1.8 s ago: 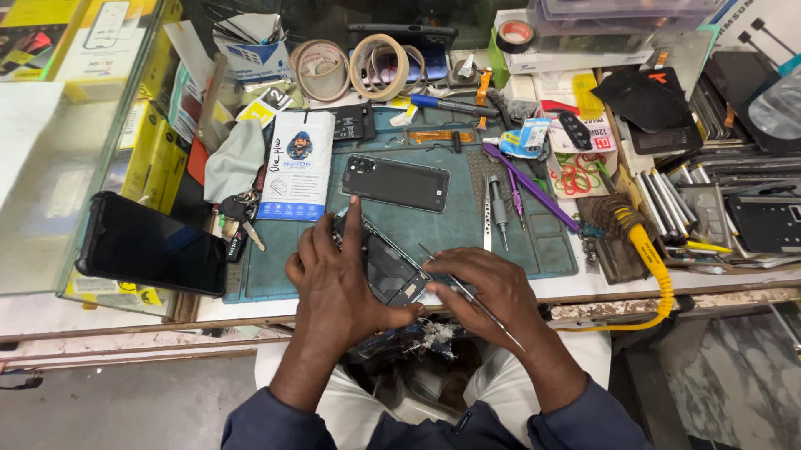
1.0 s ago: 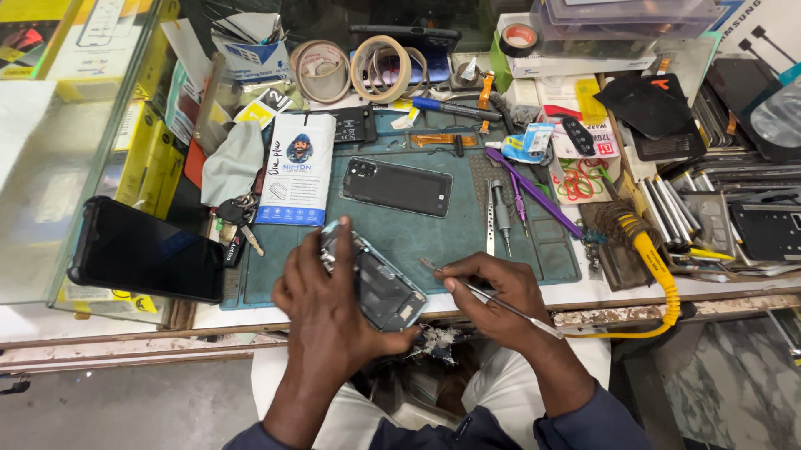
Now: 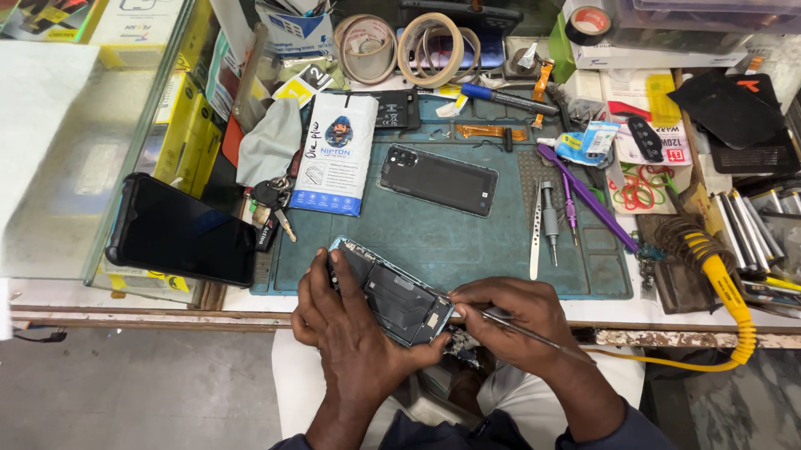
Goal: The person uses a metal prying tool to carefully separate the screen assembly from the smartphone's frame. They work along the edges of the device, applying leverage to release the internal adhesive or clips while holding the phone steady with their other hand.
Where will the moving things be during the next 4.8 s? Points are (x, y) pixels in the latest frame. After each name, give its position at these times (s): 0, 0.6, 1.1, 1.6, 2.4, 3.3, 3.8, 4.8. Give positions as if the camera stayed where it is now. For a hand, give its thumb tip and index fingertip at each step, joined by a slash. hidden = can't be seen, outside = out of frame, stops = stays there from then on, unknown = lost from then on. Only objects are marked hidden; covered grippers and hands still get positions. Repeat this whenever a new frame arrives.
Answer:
thin metal prying tool: (516, 328) (509, 331) (513, 328) (496, 326) (513, 320) (511, 299) (517, 285) (520, 292)
right hand: (460, 312)/(459, 297) (456, 315)/(457, 301) (456, 309)/(456, 297) (445, 306)/(447, 294) (455, 302)/(460, 296) (454, 289)/(457, 292) (461, 284)/(464, 289) (460, 292)/(460, 290)

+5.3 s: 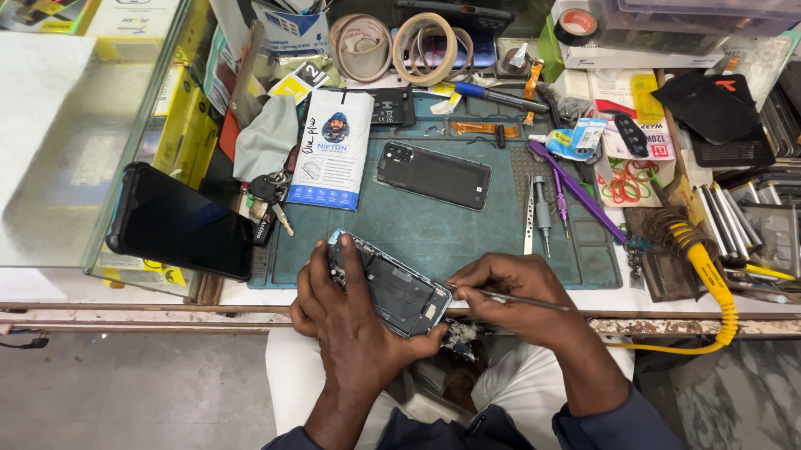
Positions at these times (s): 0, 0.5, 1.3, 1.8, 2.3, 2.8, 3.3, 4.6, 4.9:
thin metal prying tool: (516, 299) (523, 311) (527, 304) (524, 302) (526, 305) (529, 309) (524, 303) (530, 313) (527, 304)

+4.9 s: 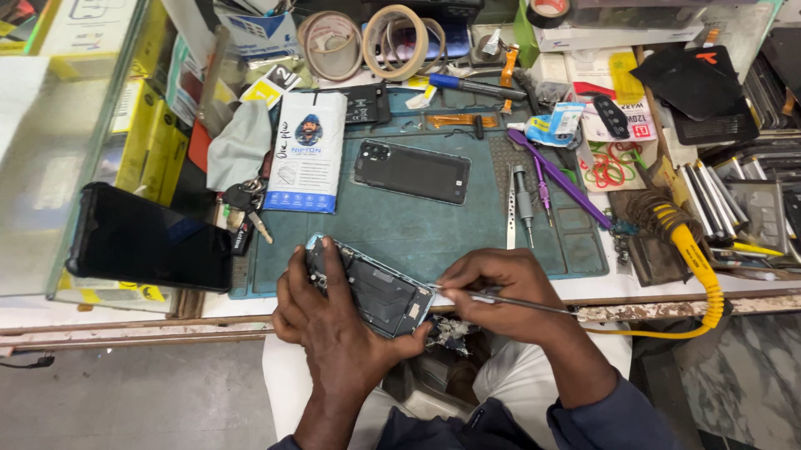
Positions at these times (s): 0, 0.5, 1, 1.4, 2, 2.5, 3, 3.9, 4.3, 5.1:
opened smartphone with light blue frame: (370, 286) (370, 286) (370, 286) (370, 285) (372, 286) (372, 285) (372, 285) (382, 274) (404, 243) (402, 238)
thin metal prying tool: (507, 300) (512, 308) (518, 310) (520, 310) (522, 315) (523, 307) (511, 307) (492, 317) (537, 299) (539, 281)
left hand: (425, 327)/(327, 245) (428, 327)/(327, 245) (431, 329)/(327, 245) (430, 329)/(328, 245) (429, 328)/(329, 244) (427, 330)/(331, 243) (429, 328)/(328, 244) (404, 273)/(322, 197) (413, 250)/(365, 191) (404, 233)/(350, 203)
right hand: (451, 296)/(454, 290) (447, 301)/(448, 293) (456, 304)/(467, 299) (452, 301)/(459, 295) (455, 307)/(464, 300) (460, 293)/(456, 284) (450, 283)/(439, 272) (431, 305)/(443, 289) (462, 273)/(477, 267) (488, 238)/(478, 220)

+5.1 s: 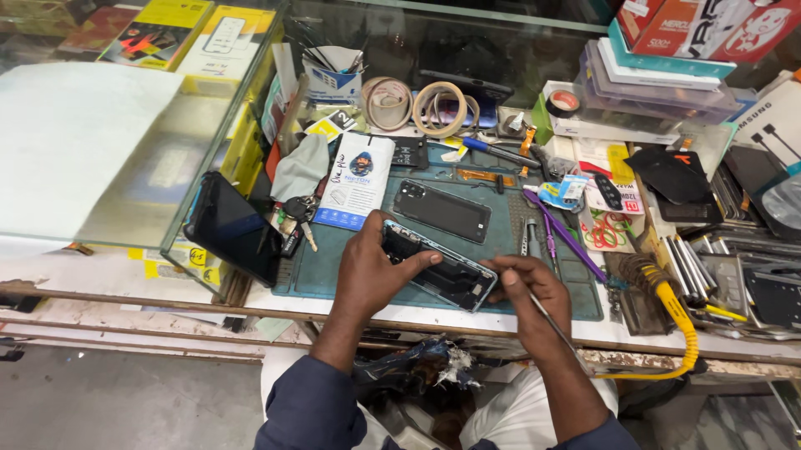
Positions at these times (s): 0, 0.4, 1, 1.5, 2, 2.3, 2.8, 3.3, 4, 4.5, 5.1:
thin metal prying tool: (547, 315) (545, 295) (546, 281) (501, 287) (494, 289) (489, 292) (490, 287) (477, 298) (478, 294) (491, 288) (484, 326)
left hand: (441, 258)/(397, 228) (435, 256)/(395, 233) (432, 259)/(397, 233) (434, 262)/(398, 240) (429, 256)/(399, 239) (425, 256)/(399, 240) (430, 257)/(398, 238) (424, 256)/(398, 237) (425, 256)/(398, 242) (433, 256)/(399, 237) (432, 254)/(398, 237)
right hand: (507, 273)/(498, 260) (509, 266)/(503, 249) (504, 254)/(492, 237) (441, 268)/(443, 258) (436, 266)/(440, 255) (433, 267)/(438, 259) (432, 263)/(438, 255) (428, 266)/(436, 260) (425, 264)/(429, 254) (441, 263)/(447, 252) (441, 290)/(443, 284)

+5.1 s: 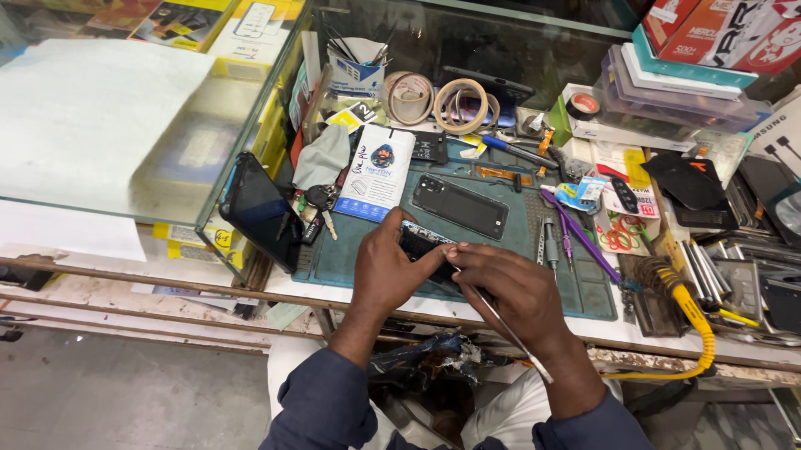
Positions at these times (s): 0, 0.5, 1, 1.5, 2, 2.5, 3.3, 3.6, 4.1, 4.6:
thin metal prying tool: (501, 320) (498, 325) (481, 341) (488, 336) (481, 349) (491, 347) (527, 256) (515, 262) (517, 270) (512, 277)
right hand: (458, 283)/(461, 277) (455, 283)/(462, 281) (442, 297)/(452, 300) (449, 303)/(446, 297) (443, 312)/(442, 309) (439, 295)/(435, 280) (460, 252)/(460, 232) (460, 249)/(462, 236) (459, 252)/(465, 246) (455, 257)/(465, 253)

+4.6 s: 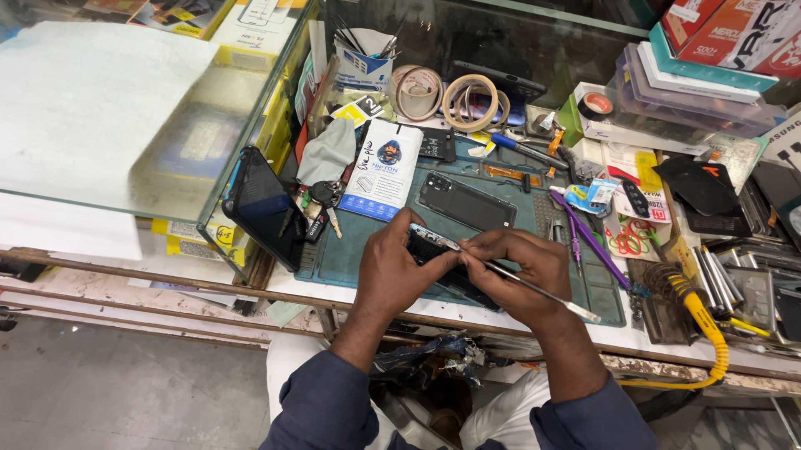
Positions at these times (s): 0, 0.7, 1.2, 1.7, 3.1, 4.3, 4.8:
thin metal prying tool: (526, 283) (512, 288) (513, 288) (515, 293) (508, 292) (502, 285) (461, 275)
left hand: (460, 255)/(425, 231) (456, 254)/(422, 231) (455, 254)/(424, 229) (453, 253)/(423, 231) (448, 254)/(421, 231) (455, 253)/(420, 229) (437, 245)/(415, 229)
right hand: (466, 260)/(478, 256) (458, 260)/(469, 254) (459, 264)/(469, 257) (459, 263)/(470, 259) (455, 260)/(466, 257) (449, 262)/(455, 249) (422, 238)/(429, 228)

